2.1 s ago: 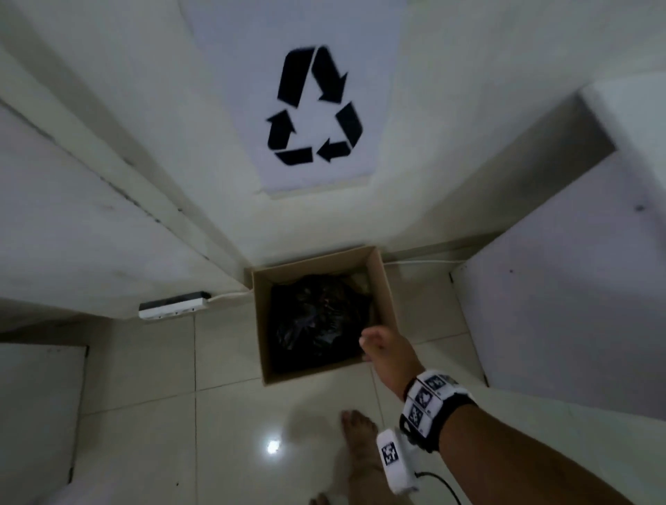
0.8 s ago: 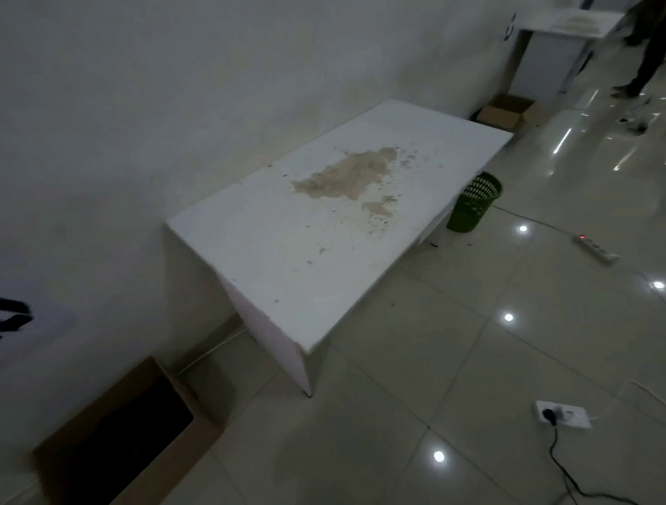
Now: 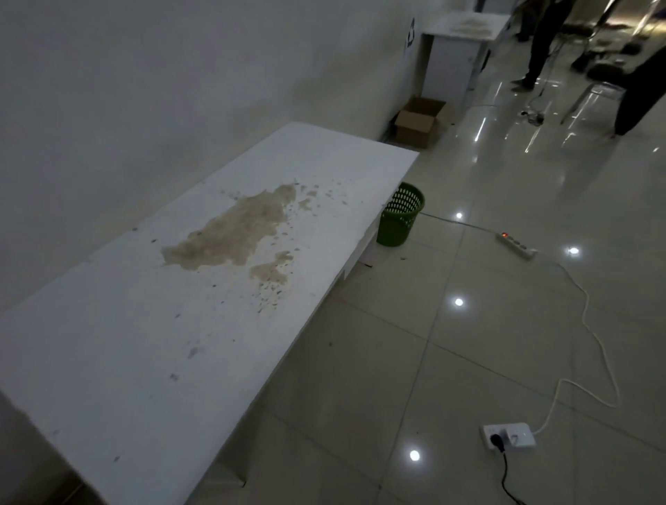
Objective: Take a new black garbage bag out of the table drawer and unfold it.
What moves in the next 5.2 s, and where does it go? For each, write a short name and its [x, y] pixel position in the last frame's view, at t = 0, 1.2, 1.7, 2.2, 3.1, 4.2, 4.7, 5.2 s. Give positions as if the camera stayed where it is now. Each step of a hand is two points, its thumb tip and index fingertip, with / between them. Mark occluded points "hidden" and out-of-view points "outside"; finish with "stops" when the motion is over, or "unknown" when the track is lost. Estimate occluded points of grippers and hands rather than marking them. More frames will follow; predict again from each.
new black garbage bag: hidden hidden hidden hidden [393, 218] [393, 218] [408, 208] [407, 212]
white table drawer: [360, 250] [360, 250] [360, 250] hidden hidden [394, 263] [393, 255] [391, 251]

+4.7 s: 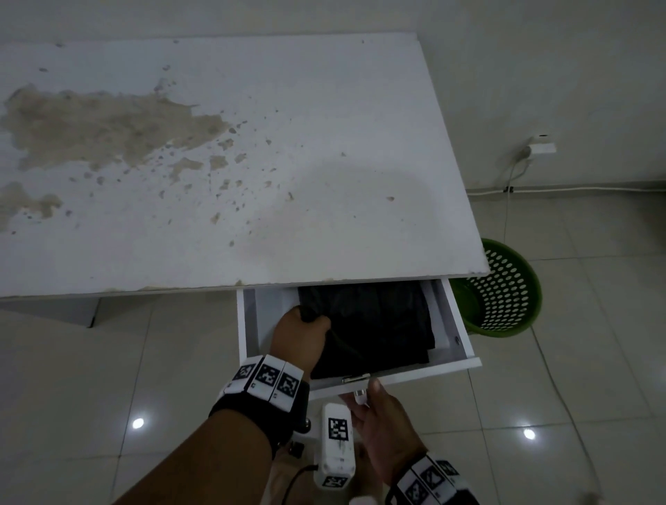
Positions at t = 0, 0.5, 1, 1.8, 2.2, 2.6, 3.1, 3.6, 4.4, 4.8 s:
new black garbage bag: [366, 326] [326, 331] [260, 410] [255, 372] [269, 349] [334, 356] [477, 349] [616, 441] outside outside
white table drawer: [356, 338] [365, 330] [364, 315] [361, 285] [388, 277] [285, 278] stops
left hand: [328, 319]/[327, 323] [284, 343]/[289, 335] [197, 447]/[207, 418] [194, 388]/[207, 365] [207, 363]/[223, 344] [264, 345]/[254, 325] [494, 379]/[520, 355] outside outside outside
right hand: [365, 382]/[351, 395] [361, 374]/[360, 373] [338, 372]/[331, 382] [327, 320]/[319, 319] [332, 286]/[325, 292] [364, 359]/[362, 343] [619, 479]/[578, 427] outside outside outside

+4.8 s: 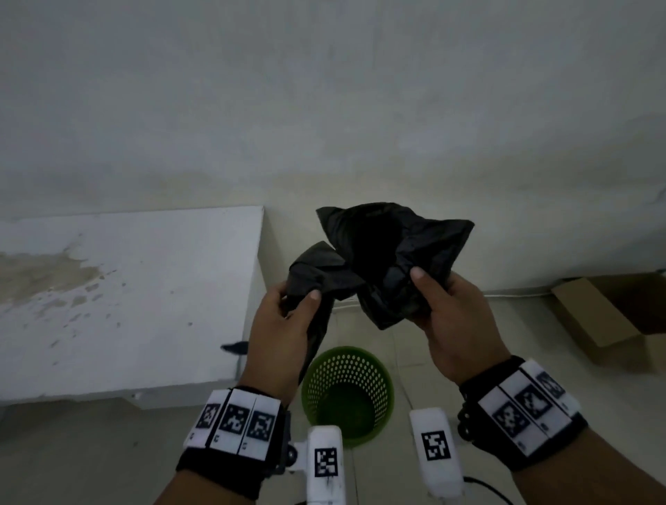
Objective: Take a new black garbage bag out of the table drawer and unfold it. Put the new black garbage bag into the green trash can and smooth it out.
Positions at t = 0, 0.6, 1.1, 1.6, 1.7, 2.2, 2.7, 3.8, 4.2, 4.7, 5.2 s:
new black garbage bag: [375, 266] [403, 300] [382, 272] [388, 273] [382, 284] [360, 333] [379, 324] [375, 376] [365, 415] [352, 421] [346, 411]
left hand: [317, 292]/[310, 281] [417, 314]/[379, 252] [409, 346]/[365, 278] [384, 302]/[355, 258] [375, 286]/[346, 254] [350, 244]/[348, 269] [360, 245]/[378, 245] [328, 311]/[334, 313] [323, 368]/[332, 371] [311, 387]/[312, 391] [317, 371]/[317, 369]
right hand: [419, 271]/[406, 258] [422, 274]/[406, 258] [440, 229]/[433, 228] [429, 223]/[403, 230] [430, 216]/[402, 230] [357, 294]/[370, 252] [392, 258]/[392, 266] [419, 341]/[421, 341] [407, 387]/[406, 382] [390, 384]/[380, 382] [375, 367]/[374, 358]

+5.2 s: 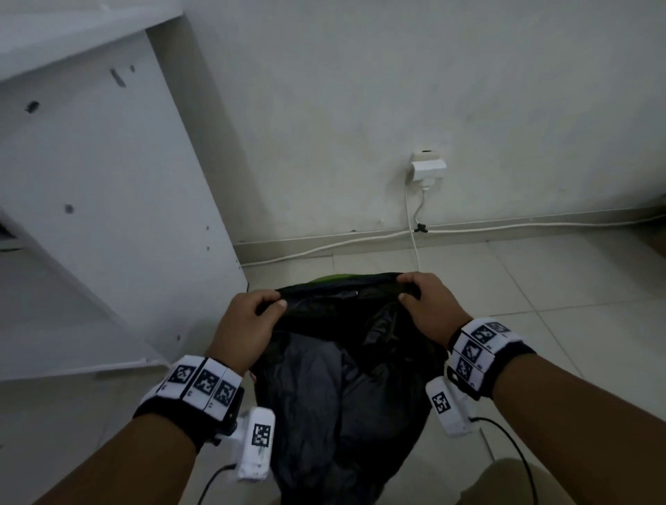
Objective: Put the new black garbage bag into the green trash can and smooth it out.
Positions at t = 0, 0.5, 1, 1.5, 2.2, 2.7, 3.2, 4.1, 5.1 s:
new black garbage bag: [346, 380] [346, 364] [345, 373] [345, 375] [334, 354] [338, 351] [338, 350] [337, 353] [337, 360]
left hand: [283, 301]/[285, 299] [314, 285]/[302, 282] [294, 324]/[282, 336] [273, 369]/[270, 385] [273, 386]/[273, 399] [264, 378]/[270, 373] [240, 396]/[246, 390] [252, 329]/[277, 335] [253, 413]/[264, 403]
right hand: [400, 297]/[397, 282] [374, 278]/[393, 278] [401, 318]/[414, 325] [424, 346]/[434, 363] [418, 352]/[416, 354] [427, 347]/[424, 348] [421, 373]/[428, 374] [424, 347]/[427, 341] [409, 395]/[403, 385]

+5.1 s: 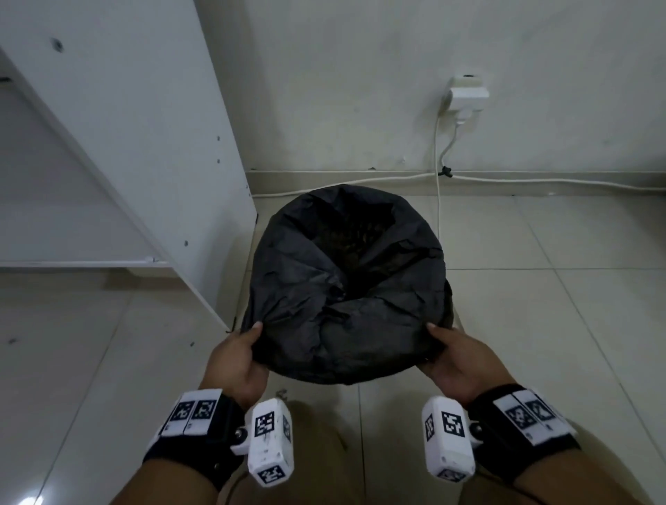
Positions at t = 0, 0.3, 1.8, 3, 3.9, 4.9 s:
new black garbage bag: [349, 283] [354, 284] [354, 252] [352, 247] [353, 254] [350, 252]
left hand: [259, 325]/[270, 319] [280, 305]/[285, 316] [320, 294]/[308, 323] [334, 336]/[358, 318] [325, 315]/[321, 317] [337, 344]/[344, 339]
right hand: [422, 321]/[415, 314] [433, 307]/[443, 309] [375, 322]/[383, 332] [337, 339]/[335, 334] [360, 320]/[355, 324] [325, 321]/[321, 326]

